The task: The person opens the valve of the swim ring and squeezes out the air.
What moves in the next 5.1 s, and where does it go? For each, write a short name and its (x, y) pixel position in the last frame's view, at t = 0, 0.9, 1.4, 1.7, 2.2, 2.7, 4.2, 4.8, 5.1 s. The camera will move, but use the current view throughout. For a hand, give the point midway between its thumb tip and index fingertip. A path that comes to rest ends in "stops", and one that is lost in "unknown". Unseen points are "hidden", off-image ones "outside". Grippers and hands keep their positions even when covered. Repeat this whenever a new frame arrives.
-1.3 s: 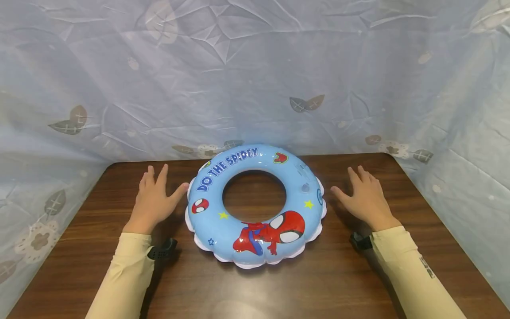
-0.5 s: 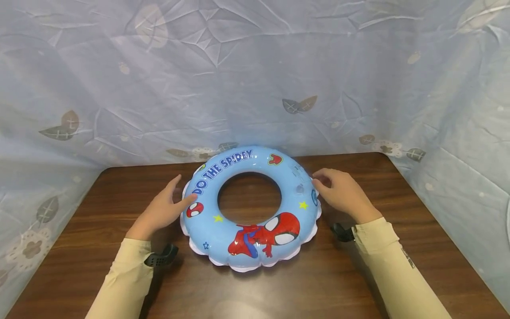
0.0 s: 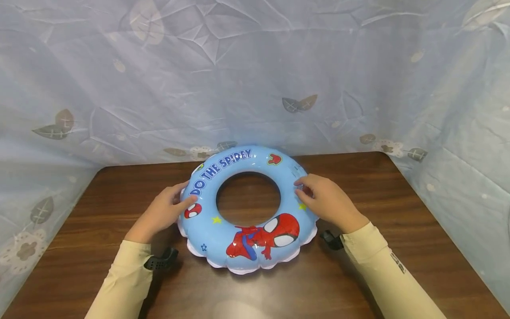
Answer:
blue Spider-Man swim ring: (248, 209) (253, 212) (252, 212) (252, 212) (253, 212) (254, 212) (267, 208) stops
left hand: (194, 190) (201, 195) (201, 195) (202, 195) (202, 195) (206, 203) (218, 195) (220, 201) (221, 202)
right hand: (296, 191) (303, 195) (304, 188) (305, 186) (301, 192) (301, 193) (316, 189) (314, 193) (314, 194)

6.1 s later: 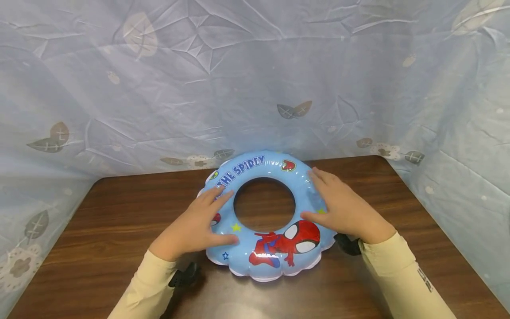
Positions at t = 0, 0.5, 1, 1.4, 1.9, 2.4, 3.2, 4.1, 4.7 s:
left hand: (235, 214) (259, 241) (259, 244) (259, 244) (258, 243) (257, 243) (265, 244) (264, 245) unknown
right hand: (303, 196) (276, 241) (275, 242) (292, 215) (316, 200) (314, 199) (276, 240) stops

